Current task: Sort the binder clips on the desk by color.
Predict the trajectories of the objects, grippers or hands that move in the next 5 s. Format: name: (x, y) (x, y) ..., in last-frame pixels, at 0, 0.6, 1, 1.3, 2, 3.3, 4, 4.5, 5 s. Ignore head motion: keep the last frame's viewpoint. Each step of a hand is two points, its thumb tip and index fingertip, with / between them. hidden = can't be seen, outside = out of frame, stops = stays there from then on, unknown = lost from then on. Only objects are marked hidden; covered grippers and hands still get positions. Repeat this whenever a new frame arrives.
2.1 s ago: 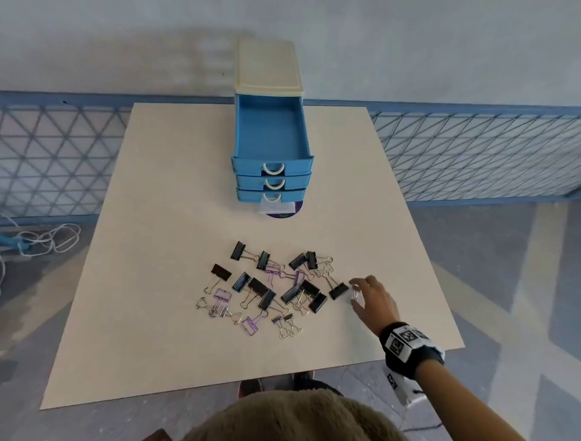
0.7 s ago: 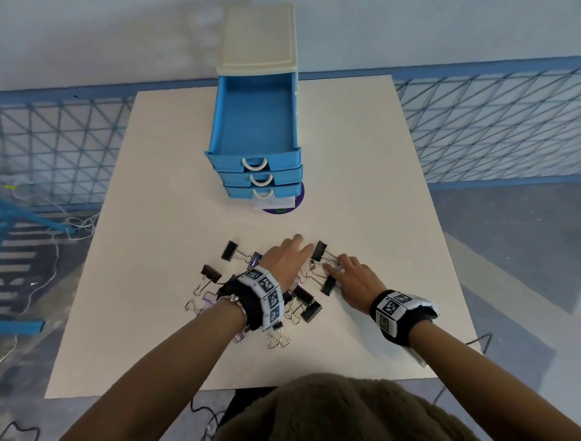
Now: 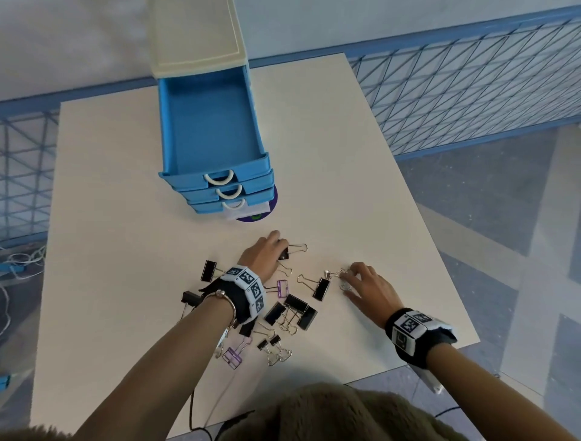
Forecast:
black binder clip: (211, 271) (204, 271) (199, 271) (203, 262) (216, 253) (221, 255) (221, 255) (202, 252) (114, 289)
black binder clip: (237, 256) (237, 256) (237, 256) (237, 256) (237, 256) (237, 256) (237, 256) (226, 246) (139, 275)
black binder clip: (285, 252) (243, 242) (243, 242) (243, 242) (243, 242) (243, 242) (243, 242) (230, 232) (140, 259)
black binder clip: (321, 289) (320, 290) (301, 268) (277, 247) (267, 246) (267, 246) (267, 246) (254, 247) (165, 269)
black binder clip: (274, 314) (274, 314) (274, 314) (274, 314) (274, 314) (259, 318) (207, 255) (167, 274) (125, 294)
black binder clip: (296, 304) (296, 304) (296, 304) (296, 304) (294, 302) (310, 288) (287, 244) (268, 240) (181, 256)
black binder clip: (307, 317) (307, 317) (307, 317) (307, 317) (307, 317) (325, 305) (295, 257) (256, 265) (214, 274)
small silver binder clip: (331, 275) (341, 265) stops
left hand: (274, 260)/(283, 245) (229, 263)/(230, 248) (196, 292)/(207, 277) (203, 283)/(206, 265) (228, 277)/(240, 261) (263, 322)/(264, 308) (229, 264)/(219, 242) (227, 271)/(243, 236) (152, 293)/(155, 261)
right hand: (349, 310)/(344, 287) (326, 313)/(321, 284) (303, 272)/(299, 264) (285, 248)/(278, 246) (280, 306)/(277, 275) (324, 330)/(320, 311) (288, 260)/(287, 237) (269, 256)/(255, 240) (188, 271)/(170, 261)

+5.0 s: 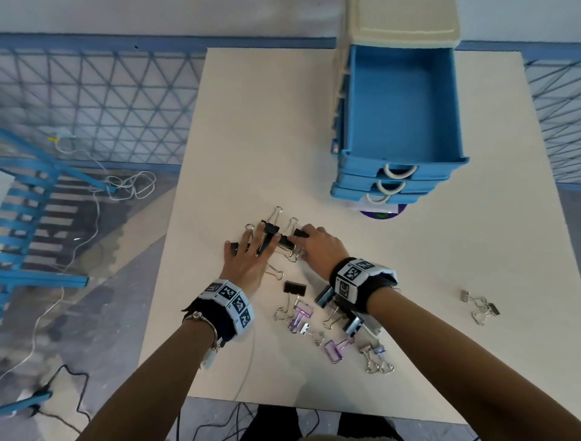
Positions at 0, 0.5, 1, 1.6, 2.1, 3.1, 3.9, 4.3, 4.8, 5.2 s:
black binder clip: (238, 246) (212, 260) (221, 257) stops
black binder clip: (265, 241) (244, 250) stops
black binder clip: (271, 226) (247, 236) (242, 234) stops
black binder clip: (286, 242) (260, 248) stops
black binder clip: (294, 288) (294, 288) (297, 290) (302, 308) (251, 287) (244, 298) stops
black binder clip: (325, 296) (325, 296) (325, 296) (325, 296) (325, 296) (306, 291) (263, 286) stops
black binder clip: (345, 306) (346, 306) (347, 306) (348, 298) (319, 261) (310, 254) stops
black binder clip: (353, 326) (353, 326) (353, 326) (353, 326) (352, 324) (349, 320) (304, 281) stops
black binder clip: (247, 255) (206, 262) stops
black binder clip: (300, 234) (278, 242) stops
black binder clip: (330, 262) (288, 257) stops
small silver binder clip: (284, 316) (284, 316) (284, 316) (284, 316) (284, 316) (284, 316) (284, 316) (292, 346) (291, 341) (414, 335)
small silver binder clip: (310, 332) (310, 332) (310, 332) (310, 332) (310, 332) (310, 332) (310, 332) (307, 343) (336, 345) (457, 327)
left hand: (265, 260)/(276, 231) (252, 269)/(257, 238) (300, 309)/(307, 280) (302, 310)/(303, 300) (246, 289)/(245, 284) (293, 307)/(307, 289) (293, 362)/(298, 326) (289, 359)/(292, 328) (296, 347)/(288, 321) (414, 337)/(416, 309)
right hand: (305, 251)/(289, 235) (290, 256)/(281, 226) (348, 328)/(346, 302) (355, 303)/(342, 292) (320, 261)/(317, 253) (347, 326)/(348, 308) (325, 376)/(326, 351) (309, 385)/(312, 359) (326, 352)/(326, 341) (449, 336)/(453, 326)

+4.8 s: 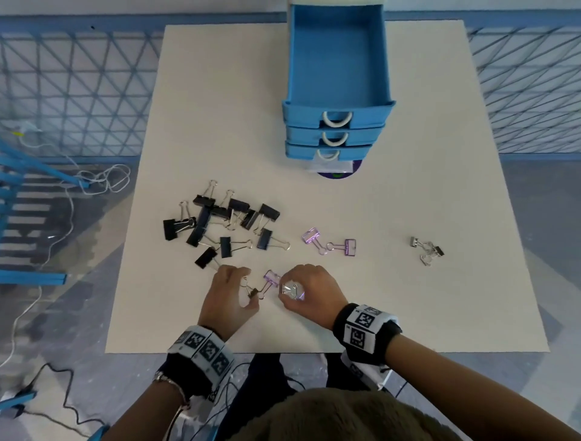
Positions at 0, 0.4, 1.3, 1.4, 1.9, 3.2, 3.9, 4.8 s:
purple binder clip: (312, 238) (312, 238) (312, 238) (312, 238) (312, 238) (312, 238) (324, 245) hidden
purple binder clip: (271, 279) (271, 279) (271, 279) (271, 279) (271, 279) (279, 277) (322, 267) hidden
purple binder clip: hidden hidden (305, 303) (306, 303) (301, 298) (301, 298) (331, 279) hidden
small silver binder clip: (251, 291) (362, 275) (404, 251) stops
small silver binder clip: (292, 290) (412, 268) (429, 266) stops
small silver binder clip: hidden hidden (328, 303) (328, 303) (341, 311) hidden (408, 272) (408, 272)
small silver binder clip: hidden hidden (340, 301) (339, 301) (358, 293) hidden (433, 271) (433, 271)
left hand: (257, 298)/(249, 276) (364, 278)/(365, 254) (302, 295)/(308, 287) (305, 307)/(311, 300) (342, 304)/(337, 297) (305, 304)/(290, 272) (311, 259)/(322, 233) (360, 257)/(367, 237)
right hand: (283, 296)/(283, 287) (397, 276)/(400, 267) (359, 322)/(345, 308) (355, 329)/(339, 315) (373, 336)/(357, 314) (328, 276)/(316, 243) (335, 302)/(333, 266) (417, 270)/(415, 250)

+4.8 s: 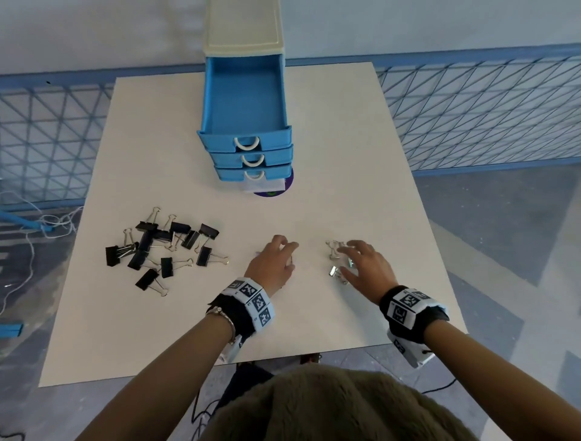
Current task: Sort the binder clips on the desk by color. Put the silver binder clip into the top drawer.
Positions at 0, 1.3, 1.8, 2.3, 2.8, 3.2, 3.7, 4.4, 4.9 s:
small silver binder clip: hidden hidden hidden hidden (334, 241) (331, 245) (327, 236) (240, 118) (240, 118)
small silver binder clip: (333, 252) hidden hidden hidden hidden hidden (314, 242) (260, 174) (218, 123)
left hand: (289, 263)/(295, 245) (337, 250)/(344, 232) (334, 256)/(333, 245) (326, 261)/(336, 252) (329, 252)/(326, 245) (328, 249)/(327, 243) (321, 242)/(321, 239) (217, 103)/(223, 98) (338, 269)/(353, 257)
right hand: (342, 270)/(339, 252) (439, 285)/(439, 274) (494, 354)/(496, 347) (476, 322)/(477, 315) (459, 310)/(459, 302) (446, 307)/(450, 293) (412, 284)/(415, 271) (406, 302)/(417, 280) (402, 302)/(413, 281)

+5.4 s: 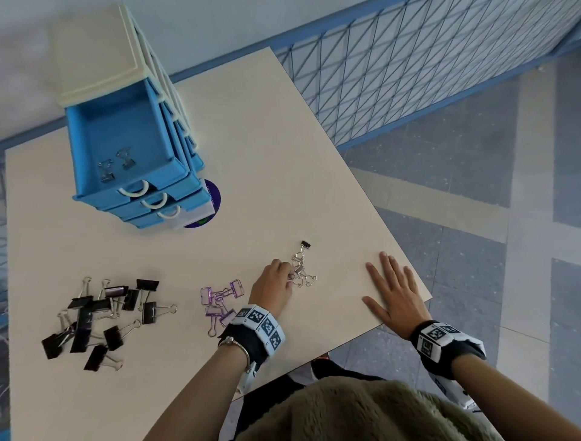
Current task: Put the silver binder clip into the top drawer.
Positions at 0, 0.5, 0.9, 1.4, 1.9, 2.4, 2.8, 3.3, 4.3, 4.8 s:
small silver binder clip: hidden hidden hidden hidden (230, 207) (116, 118) stops
small silver binder clip: hidden hidden hidden (282, 272) (231, 208) (182, 187) (144, 171) stops
small silver binder clip: (304, 275) (304, 275) (304, 275) (304, 275) (304, 275) (304, 275) (304, 275) (304, 275) (304, 275) (298, 265)
left hand: (288, 281)/(290, 271) (282, 283)/(284, 268) (280, 313)/(283, 295) (276, 286)/(278, 275) (219, 227)/(215, 220) (139, 165)/(137, 147) (287, 272)/(303, 258) (299, 263)/(299, 259) (309, 262)/(306, 245) (298, 286)/(307, 271)

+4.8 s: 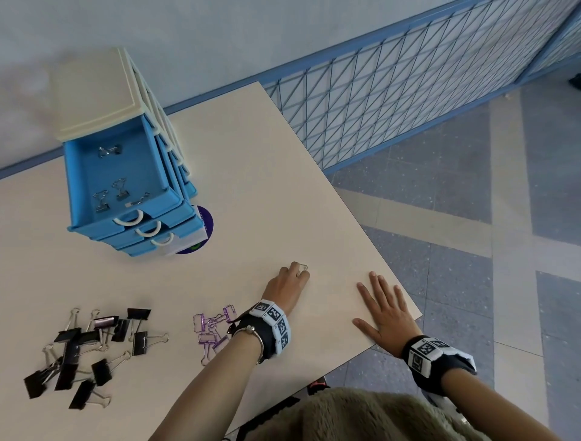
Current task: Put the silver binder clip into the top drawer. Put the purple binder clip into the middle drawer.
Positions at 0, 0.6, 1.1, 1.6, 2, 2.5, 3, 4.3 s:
blue top drawer: (116, 177) (116, 177) (116, 177) (116, 177) (116, 177) (116, 177) (116, 177) (99, 155)
small silver binder clip: (301, 268) (287, 261) (275, 255) (275, 259) (196, 199) hidden hidden hidden
small silver binder clip: (288, 285) (283, 276) (285, 275) (283, 275) (220, 208) (118, 179) (118, 179) hidden
left hand: (291, 309)/(299, 293) (273, 277)/(274, 270) (272, 273)/(274, 272) (270, 275)/(272, 271) (214, 228)/(210, 220) (90, 198)/(84, 179) (92, 237)/(68, 226) (92, 199)/(61, 181)
right hand: (355, 313)/(361, 281) (353, 313)/(359, 282) (355, 313)/(360, 281) (354, 312)/(360, 279) (342, 299)/(345, 273) (328, 304)/(328, 273) (323, 303)/(322, 271) (301, 294)/(329, 283)

